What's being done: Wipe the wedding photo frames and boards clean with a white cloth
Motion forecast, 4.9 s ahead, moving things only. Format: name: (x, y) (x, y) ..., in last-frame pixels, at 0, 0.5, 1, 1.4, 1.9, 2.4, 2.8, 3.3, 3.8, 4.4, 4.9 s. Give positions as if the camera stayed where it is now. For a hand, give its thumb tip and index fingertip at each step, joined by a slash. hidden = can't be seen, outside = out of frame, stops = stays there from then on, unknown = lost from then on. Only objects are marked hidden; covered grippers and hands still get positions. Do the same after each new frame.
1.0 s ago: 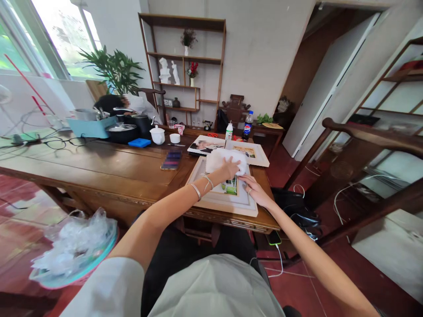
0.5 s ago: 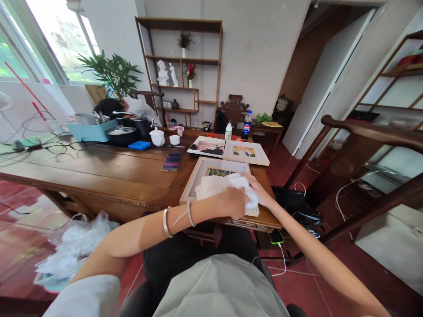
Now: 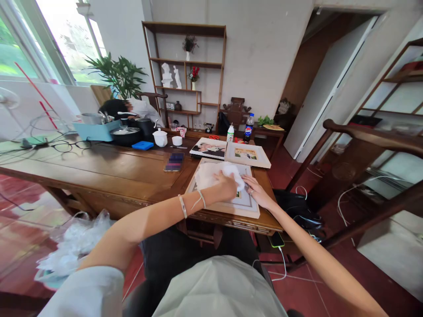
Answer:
white cloth: (220, 175) (227, 190) (214, 170) (225, 165) (198, 174) (207, 167) (204, 171) (204, 188) (205, 165) (210, 188) (216, 167)
left hand: (232, 193)/(238, 183) (238, 209)/(240, 209) (223, 185)/(231, 180) (226, 179)/(237, 178) (201, 187)/(211, 189) (212, 179)/(216, 174) (214, 182)/(216, 180) (225, 205)/(222, 197) (218, 177)/(218, 176) (229, 203)/(227, 201) (226, 183)/(231, 180)

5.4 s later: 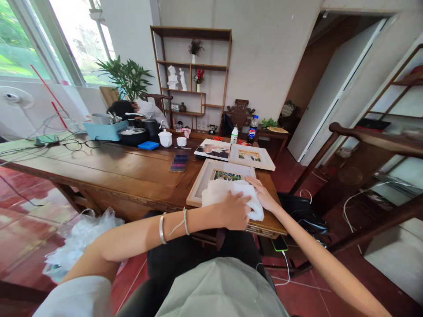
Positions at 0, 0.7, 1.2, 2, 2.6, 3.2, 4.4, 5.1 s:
white cloth: (231, 195) (237, 167) (205, 162) (207, 165) (205, 186) (210, 164) (232, 197) (214, 170)
left hand: (248, 217)/(248, 212) (241, 177)/(249, 180) (205, 169)/(212, 170) (219, 176)/(218, 172) (218, 204)/(215, 205) (222, 173)/(221, 170) (247, 216)/(241, 219) (223, 183)/(228, 175)

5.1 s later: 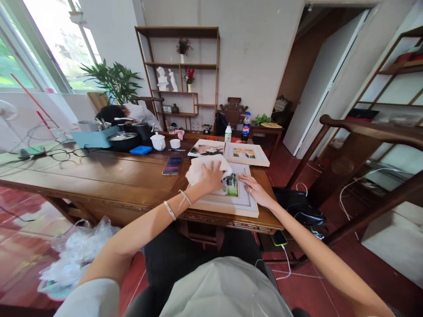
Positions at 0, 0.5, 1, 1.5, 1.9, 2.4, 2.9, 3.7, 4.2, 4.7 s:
white cloth: (209, 170) (223, 165) (199, 170) (204, 170) (204, 168) (204, 184) (205, 171) (209, 167) (210, 193) (210, 164)
left hand: (218, 183)/(223, 174) (225, 175)/(233, 176) (209, 183)/(211, 180) (212, 183)/(210, 178) (215, 179)/(216, 177) (218, 197)/(219, 191) (218, 181)/(217, 182) (223, 178)/(222, 177) (227, 211)/(222, 210) (221, 175)/(222, 176)

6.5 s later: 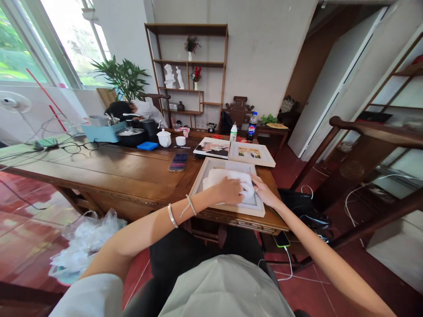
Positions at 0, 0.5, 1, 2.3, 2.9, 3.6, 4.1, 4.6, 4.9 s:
white cloth: (228, 185) (240, 165) (204, 161) (216, 192) (215, 160) (213, 189) (214, 165) (215, 187) (218, 163)
left hand: (241, 194)/(237, 196) (242, 174)/(247, 177) (209, 171)/(213, 173) (227, 212)/(226, 210) (225, 172)/(225, 169) (225, 199)/(223, 198) (220, 176)/(226, 176) (226, 201)/(229, 199) (225, 176)/(230, 173)

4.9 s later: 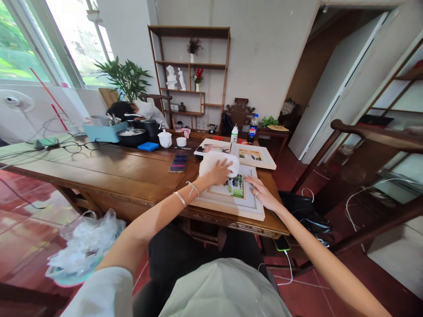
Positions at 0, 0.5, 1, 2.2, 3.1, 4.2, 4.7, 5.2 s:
white cloth: (219, 165) (226, 190) (227, 182) (207, 178) (209, 181) (204, 173) (205, 175) (207, 179)
left hand: (226, 178)/(231, 174) (239, 204)/(239, 203) (242, 195)/(242, 189) (212, 189)/(217, 187) (228, 194)/(225, 191) (214, 186)/(219, 179) (216, 186)/(216, 186) (215, 193)/(218, 189)

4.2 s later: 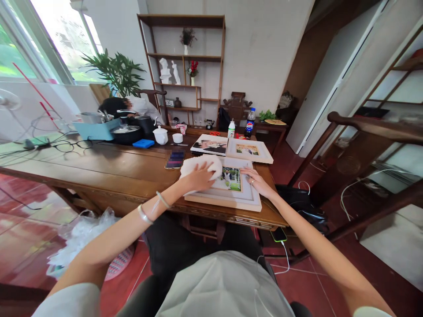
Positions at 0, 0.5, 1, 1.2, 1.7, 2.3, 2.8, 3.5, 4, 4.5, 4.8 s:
white cloth: (201, 169) (202, 171) (204, 175) (205, 161) (205, 162) (203, 172) (206, 171) (217, 161) (233, 189) (217, 171) (235, 161)
left hand: (211, 182)/(216, 174) (213, 182)/(213, 181) (212, 189)/(216, 184) (212, 173)/(218, 167) (210, 172)/(216, 171) (209, 183)/(215, 181) (218, 182)/(219, 182) (227, 174)/(231, 169) (248, 205)/(247, 202) (231, 181)/(232, 176) (237, 170)/(246, 168)

